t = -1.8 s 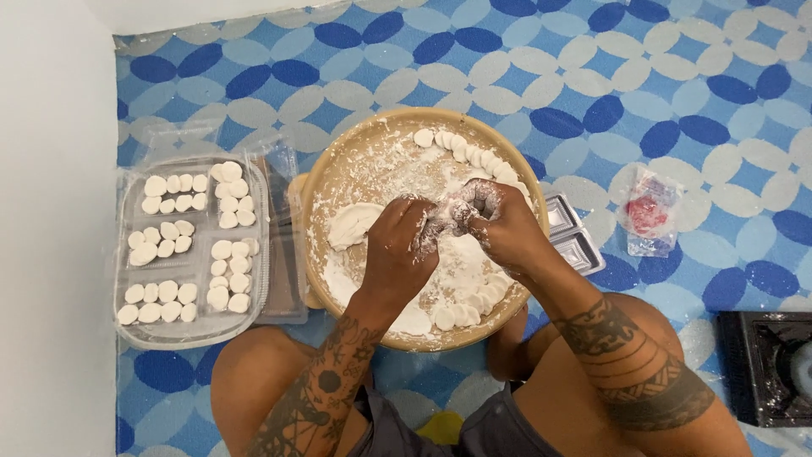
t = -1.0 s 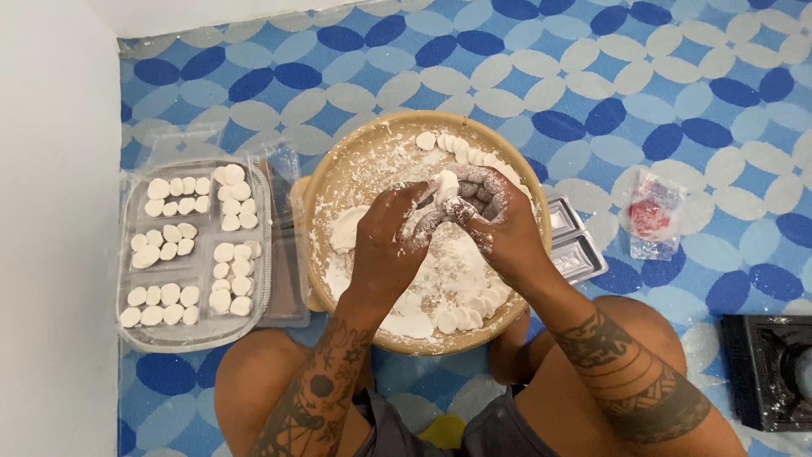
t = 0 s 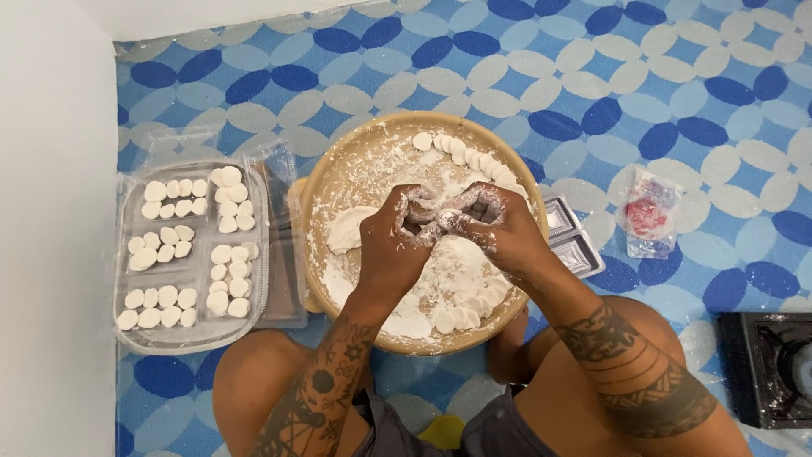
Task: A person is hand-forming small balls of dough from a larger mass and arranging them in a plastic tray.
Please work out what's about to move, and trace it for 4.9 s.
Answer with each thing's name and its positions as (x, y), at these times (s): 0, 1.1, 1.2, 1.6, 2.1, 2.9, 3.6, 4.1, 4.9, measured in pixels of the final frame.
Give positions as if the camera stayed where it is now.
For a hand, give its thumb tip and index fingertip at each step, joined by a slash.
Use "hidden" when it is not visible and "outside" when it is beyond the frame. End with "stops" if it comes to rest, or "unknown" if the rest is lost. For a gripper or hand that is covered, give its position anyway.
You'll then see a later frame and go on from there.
small white dough piece: (443, 206) (432, 189) (437, 190) (436, 205) (446, 202) (447, 201) (442, 210) (449, 191) (428, 199)
left hand: (443, 225)/(428, 199) (432, 209)/(416, 184) (437, 216)/(417, 184) (429, 215)/(428, 203) (437, 219)/(429, 203) (435, 227)/(421, 207) (428, 222)/(436, 212) (439, 220)/(436, 192) (404, 204)/(403, 203)
right hand: (441, 213)/(444, 203) (447, 193)/(440, 188) (448, 192)/(442, 181) (433, 216)/(436, 208) (461, 193)/(453, 202) (452, 191)/(433, 187) (452, 209)/(447, 194) (463, 190)/(448, 179) (450, 194)/(435, 200)

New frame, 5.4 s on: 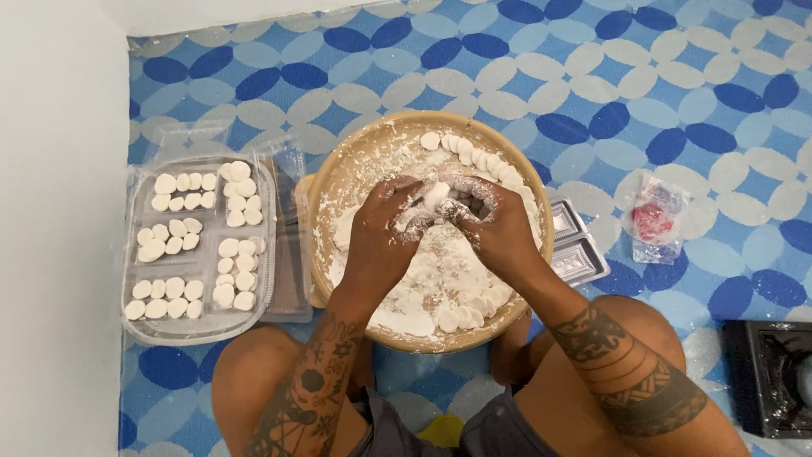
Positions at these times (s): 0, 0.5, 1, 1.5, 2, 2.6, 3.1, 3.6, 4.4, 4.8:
small white dough piece: (436, 194) (444, 209) (454, 198) (444, 208) (448, 221) (460, 222) (455, 219) (447, 224) (446, 220) (448, 226)
left hand: (430, 212)/(422, 187) (428, 219)/(433, 207) (447, 216)/(444, 196) (438, 226)/(433, 207) (444, 231)/(442, 218) (440, 224)/(445, 214) (441, 220)/(441, 212) (454, 241)/(453, 208) (442, 237)/(438, 217) (448, 239)/(452, 211)
right hand: (441, 205)/(444, 190) (448, 210)/(449, 203) (461, 191)/(456, 178) (447, 211)/(442, 215) (441, 217)/(440, 224) (449, 214)/(446, 221) (447, 210)/(439, 220) (445, 219)/(442, 215) (441, 227)/(438, 217) (446, 228)/(443, 222)

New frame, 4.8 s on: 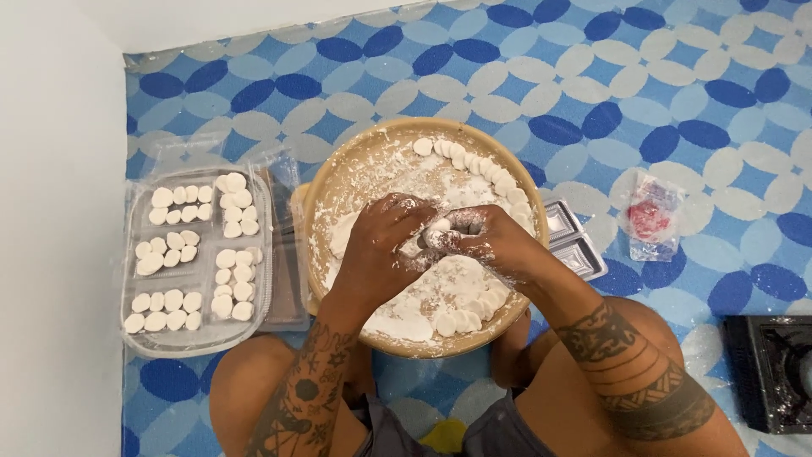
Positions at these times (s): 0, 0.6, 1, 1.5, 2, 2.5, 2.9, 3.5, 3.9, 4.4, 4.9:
small white dough piece: (436, 232) (443, 230) (444, 220) (441, 232) (435, 229) (435, 240) (429, 233) (440, 228) (430, 225) (432, 212) (435, 212)
left hand: (437, 245)/(439, 217) (434, 243)/(430, 226) (443, 243)/(430, 219) (429, 239)/(431, 229) (436, 244)/(432, 219) (434, 256)/(433, 237) (433, 248)/(426, 223) (424, 242)/(423, 211) (412, 230)/(420, 218) (423, 220)/(419, 216) (433, 235)/(427, 228)
right hand: (434, 234)/(432, 228) (443, 230)/(439, 227) (443, 213)/(439, 212) (426, 232)/(427, 223) (432, 227)/(430, 229) (428, 253)/(427, 248) (437, 219)/(428, 223) (424, 242)/(420, 241) (429, 237)/(425, 230) (438, 207)/(435, 203) (436, 197)/(434, 199)

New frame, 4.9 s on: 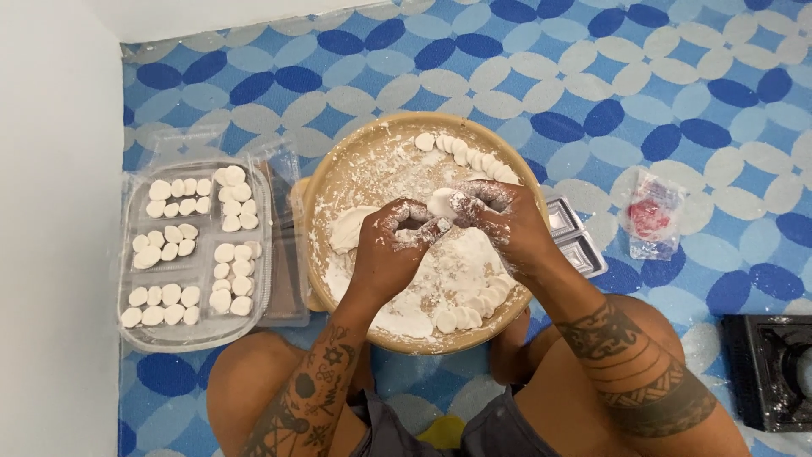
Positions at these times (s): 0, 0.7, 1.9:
left hand: (439, 227)/(434, 221) (430, 212)/(426, 214) (434, 221)/(426, 208)
right hand: (445, 188)/(442, 190) (441, 210)/(441, 172) (448, 205)/(446, 189)

